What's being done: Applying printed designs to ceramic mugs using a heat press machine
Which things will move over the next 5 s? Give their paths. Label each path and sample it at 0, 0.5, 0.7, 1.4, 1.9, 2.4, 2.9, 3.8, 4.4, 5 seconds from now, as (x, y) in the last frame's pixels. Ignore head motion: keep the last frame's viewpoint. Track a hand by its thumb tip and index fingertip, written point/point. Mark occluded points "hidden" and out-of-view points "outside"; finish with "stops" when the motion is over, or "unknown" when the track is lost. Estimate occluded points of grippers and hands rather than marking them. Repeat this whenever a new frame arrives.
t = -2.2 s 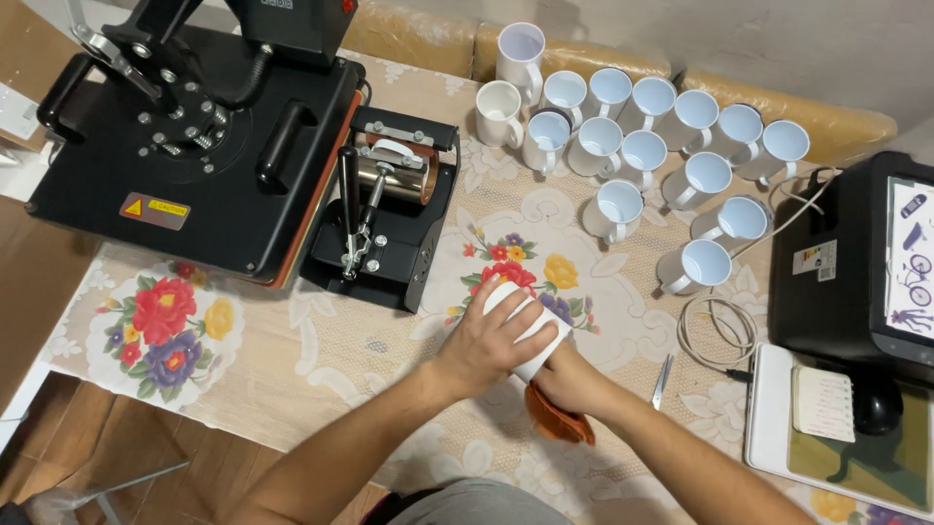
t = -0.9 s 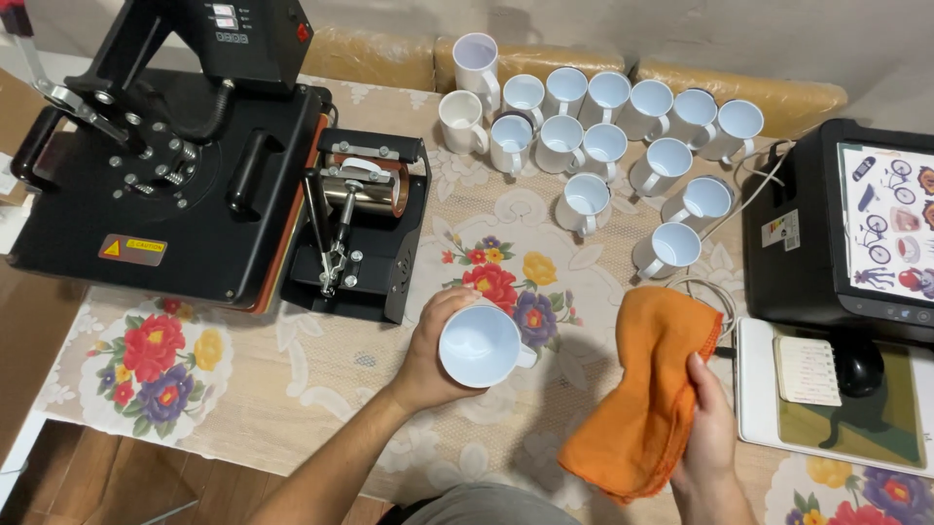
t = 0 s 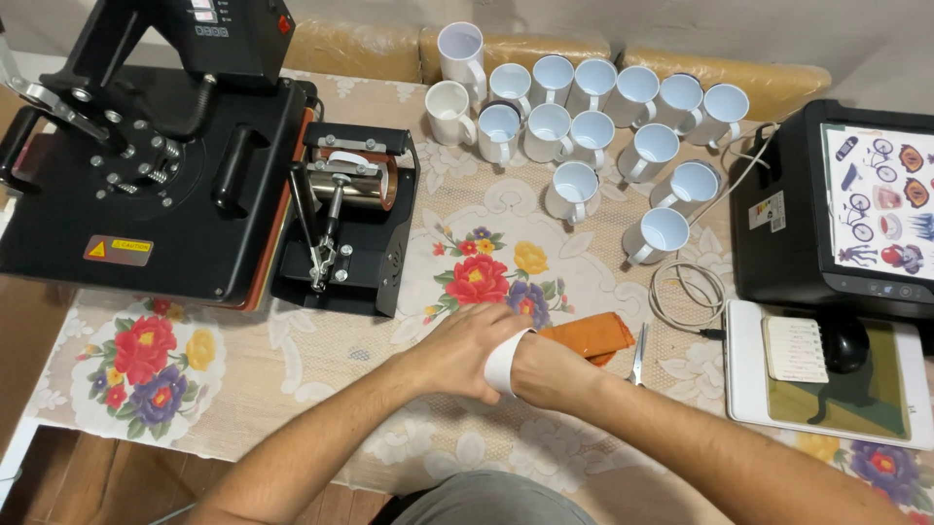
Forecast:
white mug wrapped in transfer paper: (501, 363) (499, 333) (482, 319) (499, 365) (470, 371) (496, 345) (512, 354) (543, 299) (528, 298) (518, 310)
orange cloth: (587, 338) (569, 402) (632, 343) (566, 345) stops
left hand: (492, 402)/(533, 322) (497, 365)/(528, 306) (486, 359)/(479, 280) (507, 410)/(481, 312) (442, 386)/(498, 319) (453, 324)/(513, 306) (500, 311)/(543, 298) (513, 303)/(506, 236) (488, 290)/(518, 259) (504, 304)/(513, 259)
right hand: (515, 378)/(516, 385) (516, 353)/(497, 345) (623, 321)/(605, 293) (518, 339)/(513, 340) (568, 382)/(559, 376) (515, 412)/(539, 365) (501, 431)/(608, 396) (585, 318)/(595, 324) (577, 345)/(580, 335) (535, 374)/(550, 350)

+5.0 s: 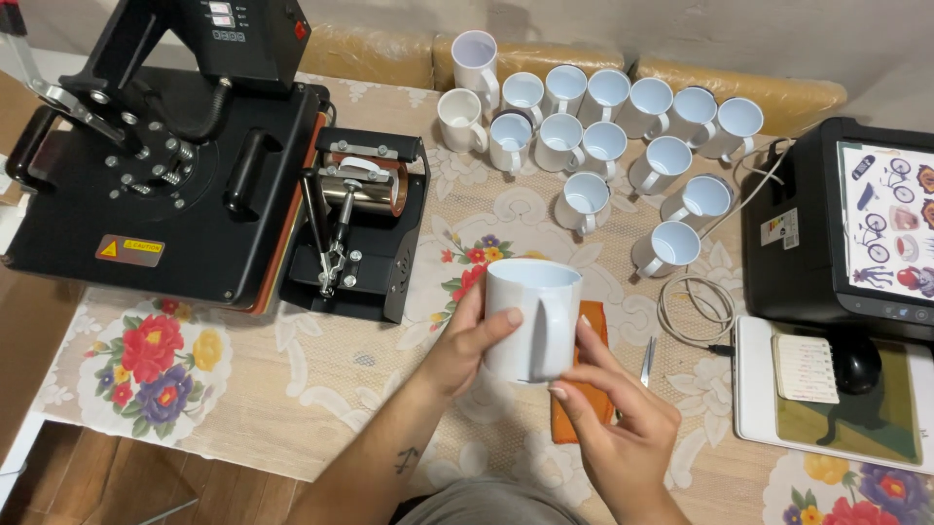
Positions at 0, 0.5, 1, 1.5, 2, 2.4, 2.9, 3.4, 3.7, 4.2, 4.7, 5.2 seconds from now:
white mug wrapped in transfer paper: (531, 321) (526, 341) (511, 330) (509, 337) (513, 337) (512, 337) (514, 342) (519, 351) (519, 358) (519, 358) (504, 345) (466, 332)
left hand: (518, 315)/(526, 269) (489, 309)/(534, 299) (492, 347)/(501, 269) (484, 346)/(503, 274) (490, 347)/(503, 275) (489, 344)/(503, 286) (479, 325)/(521, 295) (498, 335)/(515, 297) (494, 333)/(526, 300) (476, 321)/(528, 311) (489, 345)/(479, 290) (424, 305)/(479, 290)
right hand: (548, 387)/(564, 363) (547, 394)/(562, 384) (546, 364)/(557, 357) (547, 362)/(548, 371) (556, 359)/(557, 372) (560, 356)/(560, 370) (556, 382)/(557, 368) (557, 390)/(551, 385) (557, 390)/(551, 389) (608, 404)/(596, 402) (526, 414)/(568, 317) (595, 352)/(585, 332)

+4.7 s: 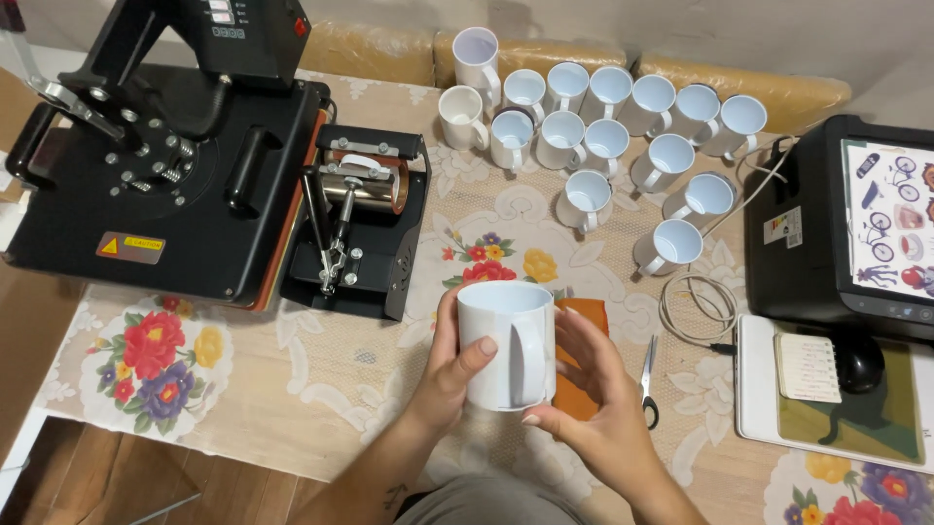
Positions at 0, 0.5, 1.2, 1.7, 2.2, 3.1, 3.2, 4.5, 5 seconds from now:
white mug wrapped in transfer paper: (506, 344) (468, 330) (463, 334) (478, 321) (501, 333) (486, 373) (490, 376) (515, 350) (524, 350)
left hand: (491, 344)/(481, 288) (425, 303)/(481, 288) (417, 303)/(467, 285) (467, 335)/(448, 282) (526, 373)/(492, 304) (472, 434)/(507, 309) (497, 433)/(491, 314) (533, 392)/(543, 395) (544, 408)/(556, 404)
right hand: (528, 413)/(571, 316) (598, 351)/(588, 330) (591, 361)/(641, 321) (503, 386)/(525, 346) (568, 366)/(566, 349) (538, 449)/(596, 353) (588, 418)/(621, 338) (554, 353)/(584, 362) (549, 340)/(582, 355)

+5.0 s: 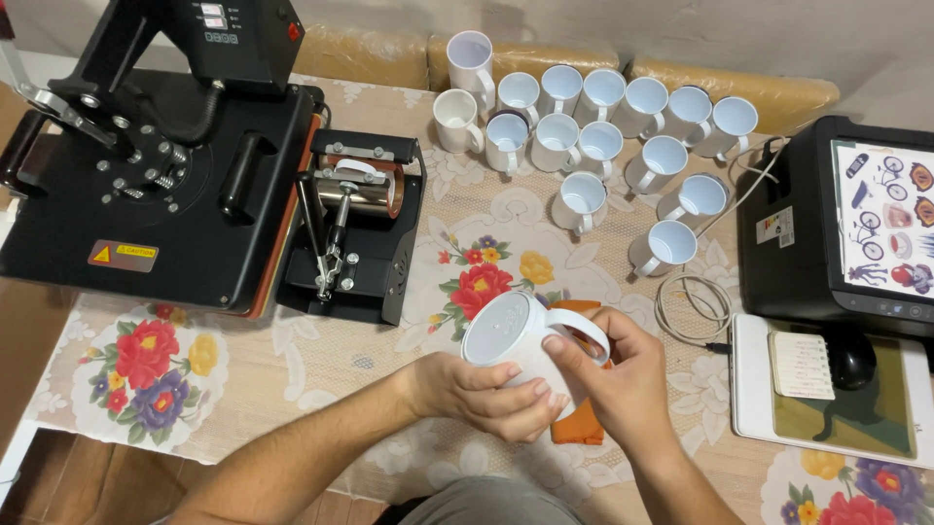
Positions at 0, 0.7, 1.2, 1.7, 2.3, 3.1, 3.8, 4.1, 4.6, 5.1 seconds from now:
white mug wrapped in transfer paper: (522, 354) (521, 361) (510, 342) (513, 358) (557, 343) (560, 389) (551, 390) (549, 393) (532, 363) (496, 307)
left hand: (543, 412)/(555, 407) (516, 404)/(522, 398) (460, 324)/(528, 295) (475, 352)/(535, 318) (535, 374)/(528, 362) (510, 388)/(515, 384) (484, 391)/(494, 381) (486, 402)/(495, 397) (511, 379)/(507, 384) (504, 330)/(499, 329)
right hand: (547, 343)/(580, 358) (599, 335)/(578, 337) (602, 337)/(582, 310) (603, 386)/(586, 367) (557, 417)/(565, 402) (550, 463)/(562, 419) (590, 461)/(626, 464) (599, 456)/(587, 455) (573, 411)/(579, 359) (577, 405)/(597, 350)

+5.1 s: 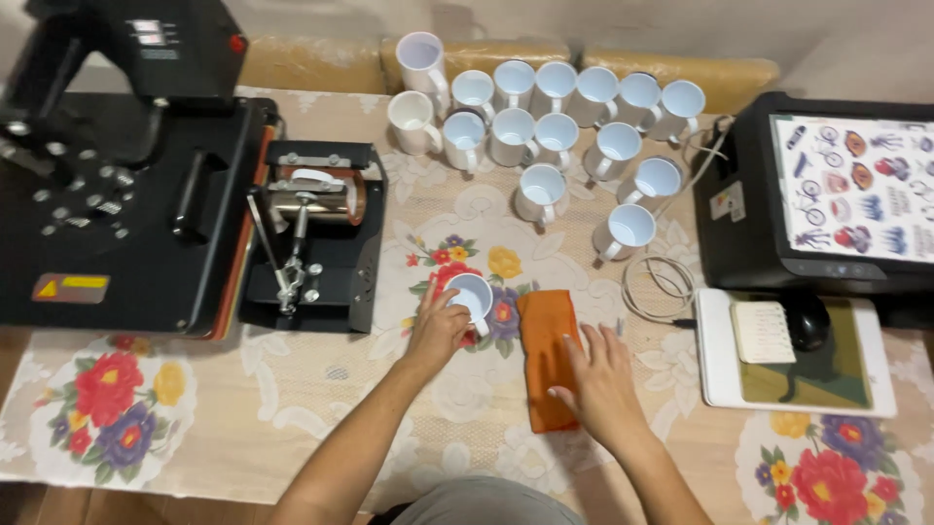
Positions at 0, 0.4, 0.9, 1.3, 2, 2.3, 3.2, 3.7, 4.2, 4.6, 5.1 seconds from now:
orange cloth: (550, 360) (550, 360) (557, 355) (556, 357) (465, 457) (333, 442) (449, 449) (615, 355) (614, 377) stops
white mug wrapped in transfer paper: (625, 232) (625, 232) (625, 232) (625, 232) (625, 232) (625, 232) (625, 232) (632, 227) (600, 258) (582, 294) (591, 310)
left hand: (477, 324)/(472, 324) (485, 327)/(483, 313) (506, 380)/(496, 363) (495, 395)/(491, 394) (472, 424)/(472, 416) (352, 408)/(356, 401) (472, 405)/(475, 403) (620, 262)/(600, 247) (582, 271)/(584, 278) (560, 284)/(562, 295) (571, 312)/(557, 264)
right hand: (553, 391)/(568, 335) (529, 378)/(550, 335) (538, 324)/(542, 308) (550, 312)/(557, 284) (511, 438)/(504, 422) (475, 398)/(473, 382) (498, 430)/(487, 387) (537, 365)/(562, 327) (542, 363)/(549, 343) (598, 320)/(615, 283) (623, 322)/(583, 300)

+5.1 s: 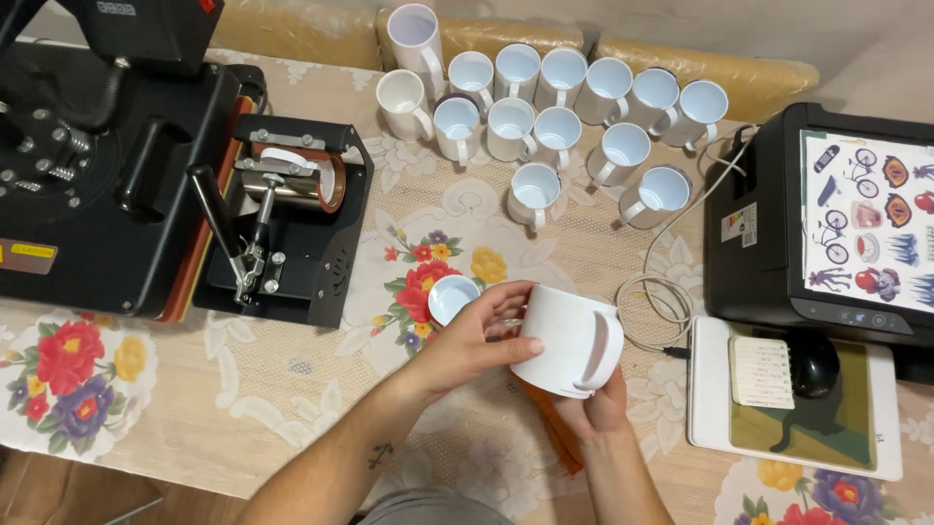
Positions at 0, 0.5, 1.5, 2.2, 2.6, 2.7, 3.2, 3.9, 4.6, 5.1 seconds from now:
white mug wrapped in transfer paper: (566, 341) (555, 365) (545, 396) (560, 394) (508, 384) (486, 374) (503, 368) (505, 351) (564, 297) (585, 267)
left hand: (537, 348)/(532, 288) (556, 363)/(541, 290) (510, 397)/(510, 378) (518, 399)/(509, 376) (472, 418)/(492, 274) (440, 375)/(508, 275) (448, 340)/(544, 301) (477, 323)/(513, 281) (563, 351)/(528, 263) (495, 335)/(473, 278)
right hand: (604, 355)/(565, 322) (592, 384)/(551, 333) (540, 455)/(608, 331) (572, 457)/(612, 337) (539, 481)/(553, 359) (514, 464)/(543, 372) (522, 419)/(532, 399) (532, 392)/(514, 388) (594, 322)/(581, 331) (576, 303)/(580, 294)

